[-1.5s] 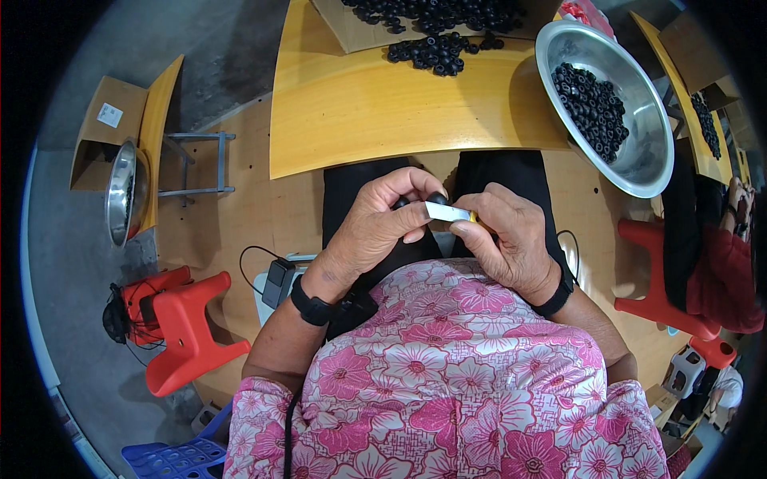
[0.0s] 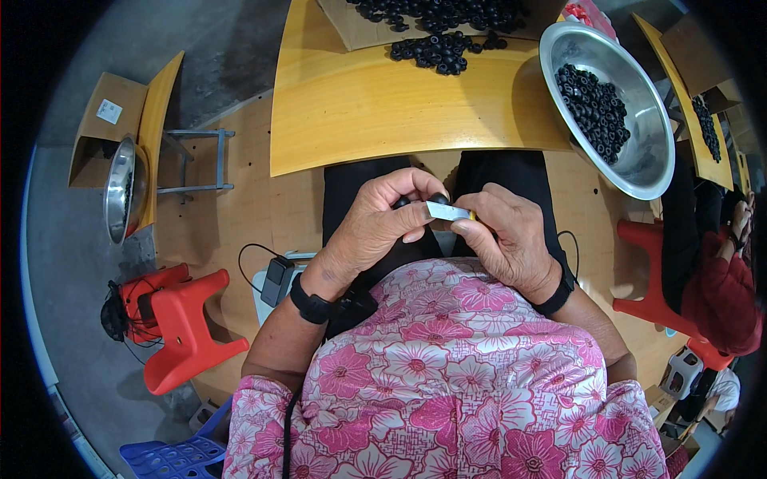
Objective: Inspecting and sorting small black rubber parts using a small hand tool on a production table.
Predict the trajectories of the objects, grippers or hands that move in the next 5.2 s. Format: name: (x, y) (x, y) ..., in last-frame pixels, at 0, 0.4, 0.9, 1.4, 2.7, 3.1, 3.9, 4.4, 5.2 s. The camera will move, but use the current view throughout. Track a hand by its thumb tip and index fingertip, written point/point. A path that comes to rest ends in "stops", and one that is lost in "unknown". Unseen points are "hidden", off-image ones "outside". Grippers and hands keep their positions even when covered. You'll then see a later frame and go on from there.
yellow utility knife: (460, 213) (479, 171) (486, 201) (478, 220) (461, 211) stops
right hand: (455, 225)/(461, 212) (478, 187)/(480, 196) (455, 210)/(454, 179) (465, 219)/(454, 191) (454, 224)/(462, 207) unknown

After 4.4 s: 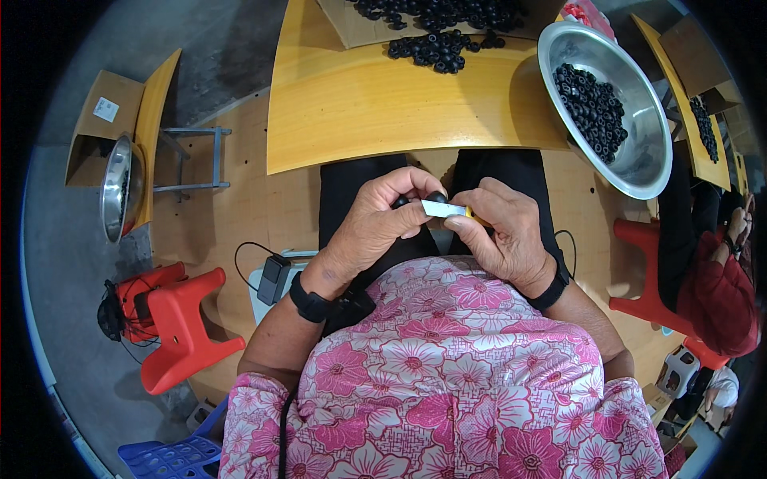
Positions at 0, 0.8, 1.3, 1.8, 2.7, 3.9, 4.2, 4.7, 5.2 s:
yellow utility knife: (457, 211) (458, 211) (457, 212) (455, 211) (468, 224) (476, 204) (469, 200) stops
black rubber ring: (436, 198) (436, 198) (435, 198) (433, 198) (440, 205) (450, 175) (450, 179) stops
black rubber ring: (400, 202) (400, 201) (399, 203) (398, 203) hidden hidden hidden (415, 188) (414, 189)
left hand: (435, 207)/(437, 195) (435, 208)/(437, 197) (435, 208)/(437, 197) (433, 209)/(437, 199) (434, 203)/(442, 201) (443, 178)/(450, 172) (445, 181)/(452, 178) (451, 188)/(453, 179) (449, 188)/(452, 182)

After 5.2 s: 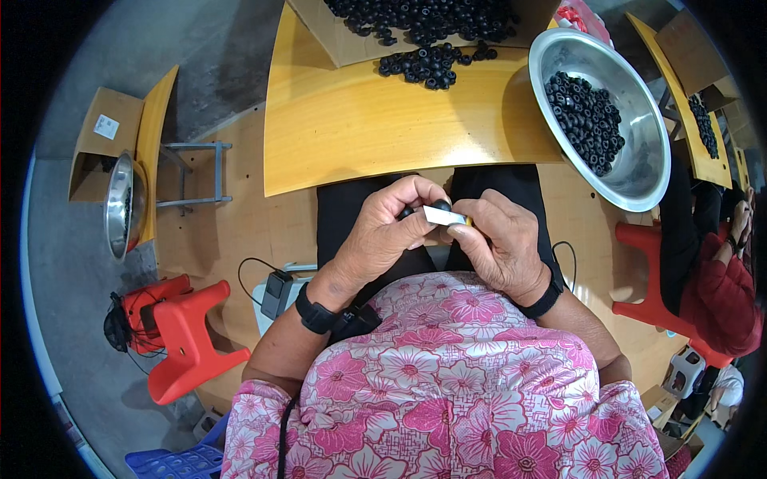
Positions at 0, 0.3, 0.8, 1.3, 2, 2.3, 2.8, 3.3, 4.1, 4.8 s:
yellow utility knife: (458, 220) (457, 220) (456, 219) (455, 221) (455, 220) (455, 218) (455, 217) (455, 216) (470, 198) (469, 203)

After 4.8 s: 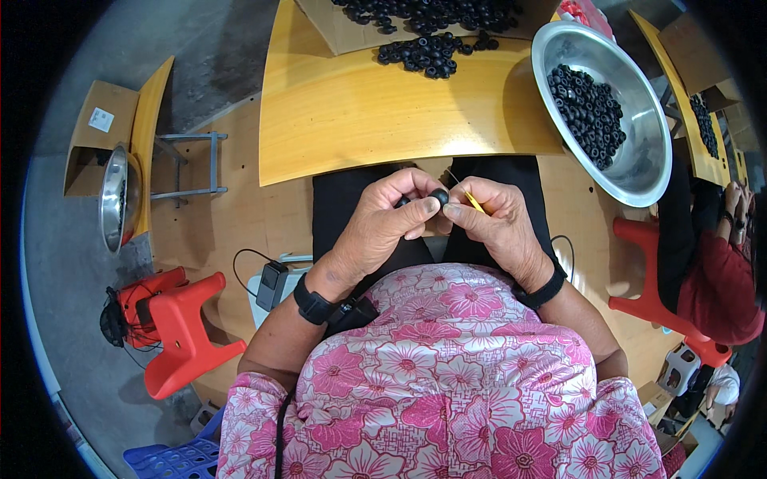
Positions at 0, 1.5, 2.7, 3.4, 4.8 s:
yellow utility knife: (469, 196) (476, 190) (494, 198) (484, 223) (429, 260)
black rubber ring: hidden (411, 95) (462, 208) (438, 236) (403, 235)
left hand: (436, 202)/(440, 195) (406, 103)/(399, 88) (453, 222)/(465, 197) (427, 247)/(434, 231) (390, 250)/(410, 224)
right hand: (446, 210)/(451, 219) (455, 200)/(457, 208) (478, 211)/(458, 204) (443, 245)/(444, 238) (424, 277)/(427, 254)

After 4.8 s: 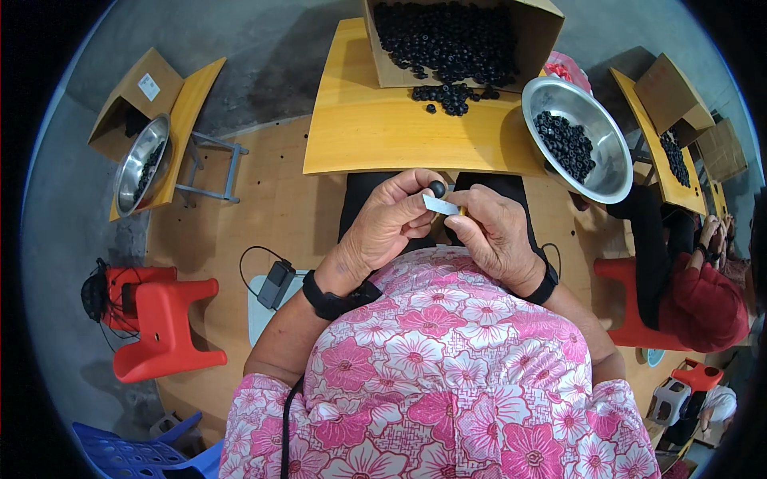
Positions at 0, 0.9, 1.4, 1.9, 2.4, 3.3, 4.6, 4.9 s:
yellow utility knife: (453, 210) (451, 208) (452, 208) (456, 184) (485, 201) (469, 213) (466, 216) (464, 224)
left hand: (427, 196)/(440, 184) (429, 205)/(442, 193) (430, 204)/(443, 196) (433, 203)/(443, 202) (433, 195)/(448, 192) (433, 189)/(445, 193) stops
right hand: (449, 222)/(451, 207) (446, 222)/(451, 207) (447, 221)/(451, 208) (461, 198)/(465, 198) (452, 209)/(456, 175) (457, 212)/(455, 186) (463, 210)/(455, 186) (463, 216)/(456, 194)

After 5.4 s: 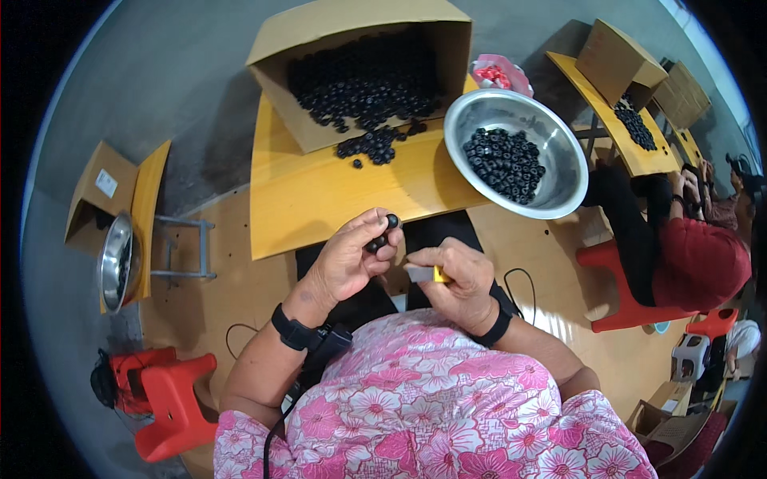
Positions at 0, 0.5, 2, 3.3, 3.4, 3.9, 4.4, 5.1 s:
yellow utility knife: (430, 274) (463, 272) (441, 248) (411, 260) (407, 265) (405, 275) (400, 277) (398, 277)
black rubber ring: (357, 164) (357, 164) (367, 214) (380, 262) (379, 264) (378, 265) stops
left hand: (383, 219)/(391, 221) (453, 107)/(473, 115) (361, 219)/(366, 206) (373, 263)/(385, 259) (372, 263)/(384, 258) (371, 267)/(382, 261) (372, 269)/(384, 265) (371, 272)/(383, 268)
right hand: (422, 275)/(418, 261) (443, 260)/(447, 252) (420, 254)/(420, 241) (409, 270)/(402, 259) (404, 275)/(400, 264) (398, 286)/(405, 273) stops

